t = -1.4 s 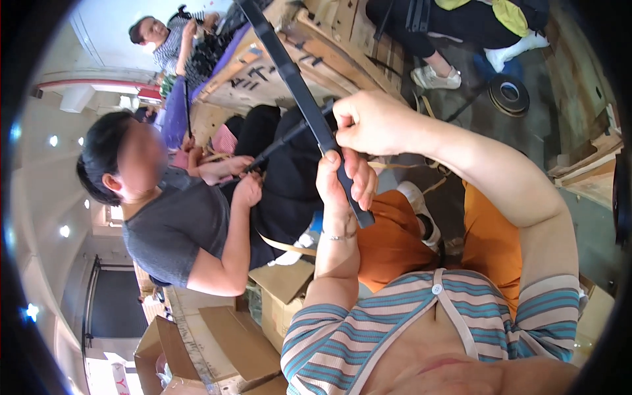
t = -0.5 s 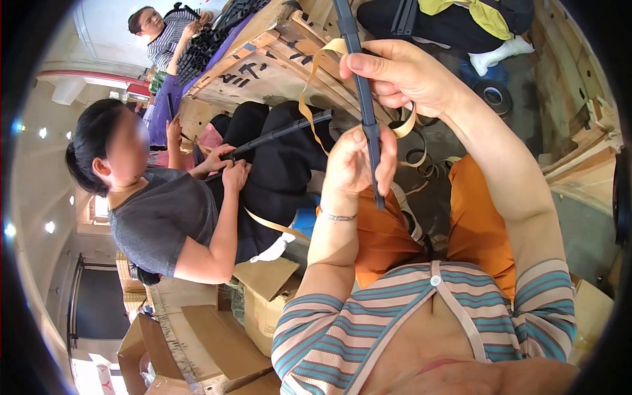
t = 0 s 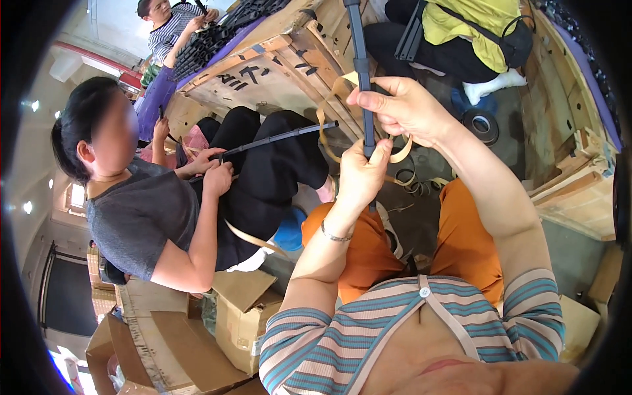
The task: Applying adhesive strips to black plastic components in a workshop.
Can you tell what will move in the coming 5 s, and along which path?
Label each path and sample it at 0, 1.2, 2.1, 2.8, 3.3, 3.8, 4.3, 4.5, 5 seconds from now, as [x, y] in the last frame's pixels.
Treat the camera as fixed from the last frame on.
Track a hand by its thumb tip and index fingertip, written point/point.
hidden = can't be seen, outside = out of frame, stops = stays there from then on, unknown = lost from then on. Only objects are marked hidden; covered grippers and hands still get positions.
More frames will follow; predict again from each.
long black plastic bar: [360, 61] [378, 29] [370, 20] [330, 49] [367, 24] [374, 26] [363, 50] [356, 81] [305, 112]
black adhesive strip with tan backing: [402, 152] [386, 140] [390, 121] [371, 136] [378, 120] [401, 126] [407, 142] [401, 149] [391, 207]
left hand: [387, 139]/[385, 155] [375, 150]/[370, 144] [381, 146]/[376, 143] [361, 132]/[364, 135] [365, 140]/[353, 139] [368, 148]/[373, 153] [366, 143]/[390, 145] [356, 137]/[382, 128] [301, 124]/[320, 107]
right hand: [359, 97]/[352, 103] [357, 77]/[360, 93] [373, 46]/[348, 67] [337, 64]/[316, 93] [353, 56]/[348, 69] [375, 58]/[354, 66] [373, 84]/[356, 94] [366, 90]/[351, 99] [379, 199]/[385, 199]

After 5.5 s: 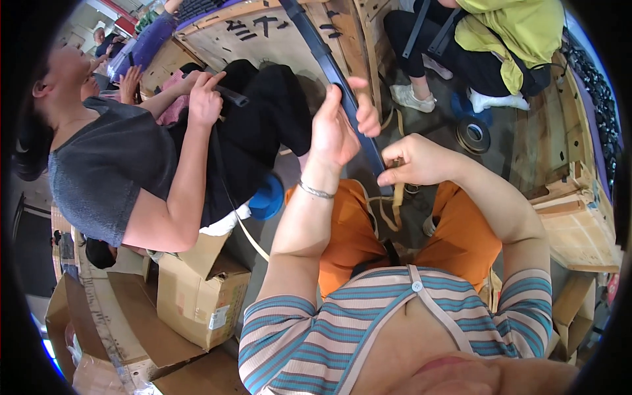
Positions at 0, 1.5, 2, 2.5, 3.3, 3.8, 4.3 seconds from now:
long black plastic bar: [318, 47] [328, 55] [329, 60] [417, 69] [399, 26] [435, 23] [457, 31]
black adhesive strip with tan backing: [399, 193] [412, 157] [405, 159] [448, 131] [372, 93] [430, 175] [433, 125]
left hand: [330, 82]/[365, 79] [336, 90]/[362, 68] [351, 106]/[365, 77] [420, 125]/[441, 113] [368, 83]/[375, 91] [415, 151]/[425, 134] [418, 121]/[406, 128]
right hand: [384, 183]/[389, 178] [394, 134]/[387, 133] [387, 140]/[383, 133] [464, 59]/[440, 69] [415, 116]/[406, 112] [405, 110]/[412, 103] [442, 95]/[433, 86]

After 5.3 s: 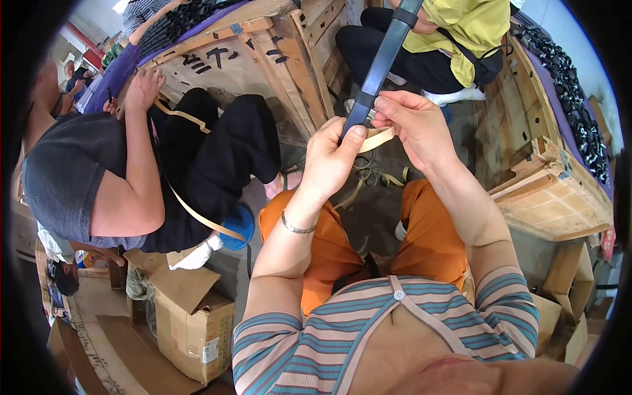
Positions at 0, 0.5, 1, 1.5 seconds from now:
black adhesive strip with tan backing: [377, 139] [375, 134] [370, 132] [357, 109]
left hand: [361, 126]/[354, 143] [364, 127]/[346, 135] [359, 129]/[343, 137] [339, 120]/[322, 124]
right hand: [381, 98]/[375, 94] [377, 101]/[372, 100] [378, 97]/[375, 99] [370, 110]/[371, 116]

